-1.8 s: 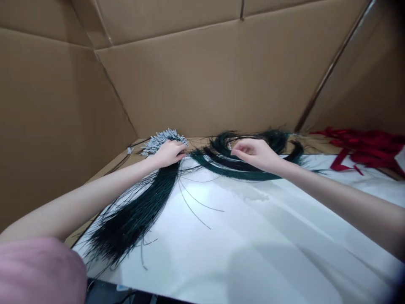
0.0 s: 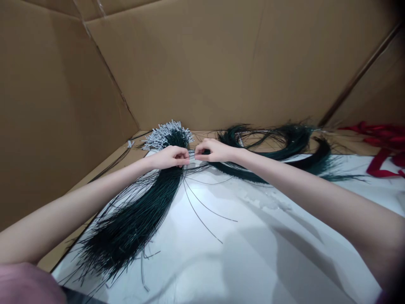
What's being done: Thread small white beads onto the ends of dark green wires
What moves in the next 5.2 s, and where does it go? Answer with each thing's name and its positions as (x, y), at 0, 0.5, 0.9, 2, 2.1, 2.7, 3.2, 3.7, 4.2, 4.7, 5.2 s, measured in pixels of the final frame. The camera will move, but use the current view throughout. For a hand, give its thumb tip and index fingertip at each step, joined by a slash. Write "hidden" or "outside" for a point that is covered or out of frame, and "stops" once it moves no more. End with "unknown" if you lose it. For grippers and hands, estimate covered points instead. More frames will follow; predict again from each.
left hand: (193, 163)/(186, 164) (176, 161)/(172, 167) (162, 161)/(156, 168) (158, 160)/(154, 168) (157, 159)/(155, 167) (159, 140)/(156, 142) (176, 174)/(174, 172) (175, 168)/(170, 169) (176, 164)/(172, 166) (174, 161)/(169, 163) (174, 159)/(172, 162)
right hand: (196, 158)/(197, 160) (196, 154)/(208, 157) (214, 141)/(226, 147) (226, 149)/(228, 157) (223, 151)/(227, 154) (196, 146)/(201, 145) (202, 151)/(207, 149) (201, 152)/(205, 151) (182, 165)/(187, 165) (184, 158)/(189, 159) (184, 155)/(191, 158)

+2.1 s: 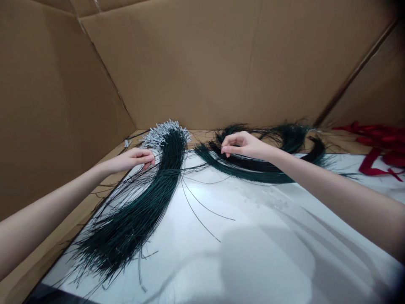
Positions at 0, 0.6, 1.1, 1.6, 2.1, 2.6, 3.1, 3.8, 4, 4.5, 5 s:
pair of dark green wires: hidden hidden hidden hidden hidden hidden hidden (200, 127) (206, 111) (207, 69) (219, 115)
left hand: (155, 158)/(152, 166) (156, 140)/(154, 141) (173, 173)/(172, 172) (172, 167)/(168, 168) (174, 164)/(170, 166) (172, 160)/(167, 163) (171, 158)/(170, 161) (153, 160)/(145, 170) (149, 150)/(147, 161) (230, 134)/(220, 117) (241, 108)/(236, 128)
right hand: (221, 150)/(224, 153) (194, 146)/(199, 144) (200, 150)/(205, 148) (198, 151)/(202, 151) (180, 165)/(185, 164) (181, 158)/(187, 159) (182, 154)/(188, 157) (210, 107)/(224, 124) (223, 87)/(231, 110) (235, 41)/(239, 83) (221, 115)/(220, 105)

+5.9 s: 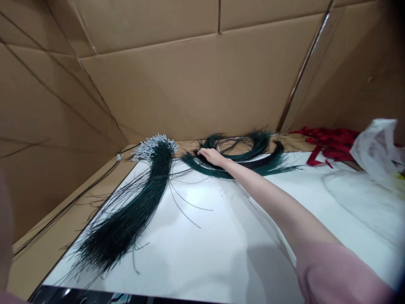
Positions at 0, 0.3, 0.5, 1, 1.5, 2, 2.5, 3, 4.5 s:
pair of dark green wires: (208, 165) (219, 192) (230, 221) (294, 286) (293, 293) (278, 282) (284, 266) (287, 264) (291, 267)
right hand: (195, 155)/(195, 151) (197, 143)/(192, 150) (222, 159)/(195, 210) (262, 203)/(286, 237) (264, 254)/(269, 274) (278, 201)/(254, 203) (269, 202)/(261, 210) (262, 207)/(261, 195) (266, 206)/(263, 216)

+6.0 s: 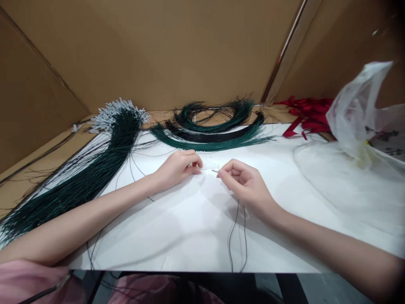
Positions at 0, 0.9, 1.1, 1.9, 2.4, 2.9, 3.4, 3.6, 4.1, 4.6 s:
left hand: (200, 169)/(199, 169) (212, 177)/(210, 175) (212, 179)/(210, 176) (212, 189)/(211, 174) (214, 186)/(214, 176) (214, 181)/(216, 178) (217, 185)/(219, 175) (217, 187)/(218, 171) (218, 191)/(217, 168) (219, 192)/(218, 168)
right hand: (217, 171)/(223, 179) (217, 177)/(220, 184) (217, 178)/(220, 185) (218, 181)/(221, 188) (219, 184)/(223, 190) stops

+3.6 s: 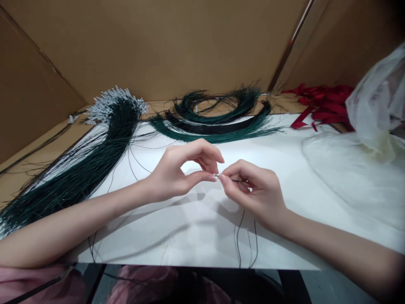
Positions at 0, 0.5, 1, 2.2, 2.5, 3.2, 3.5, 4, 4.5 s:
left hand: (220, 181)/(222, 164) (221, 187)/(221, 161) (222, 187)/(221, 161) (222, 183)/(221, 160) (220, 180)/(220, 161) (213, 177)/(219, 158) (213, 179)/(220, 163) (213, 179)/(220, 164) (197, 160)/(198, 160)
right hand: (224, 178)/(226, 186) (225, 178)/(226, 186) (225, 178)/(225, 186) (224, 178)/(223, 185) (223, 177)/(225, 184) (222, 176)/(224, 183) (221, 179)/(220, 179) (231, 181)/(222, 187) (221, 176)/(221, 185)

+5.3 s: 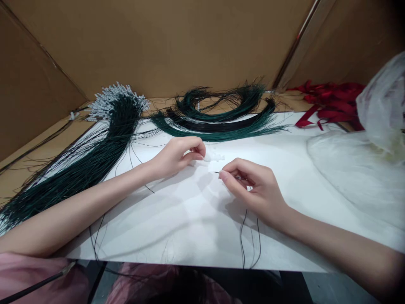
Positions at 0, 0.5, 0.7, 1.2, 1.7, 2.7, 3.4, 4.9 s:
small white bead: (204, 158) (213, 174) stops
left hand: (201, 156)/(202, 160) (216, 182)/(211, 165) (216, 182)/(213, 166) (213, 182)/(214, 166) (213, 182)/(213, 167) (219, 182)/(217, 167) (218, 182)/(217, 167) (219, 179)/(220, 168)

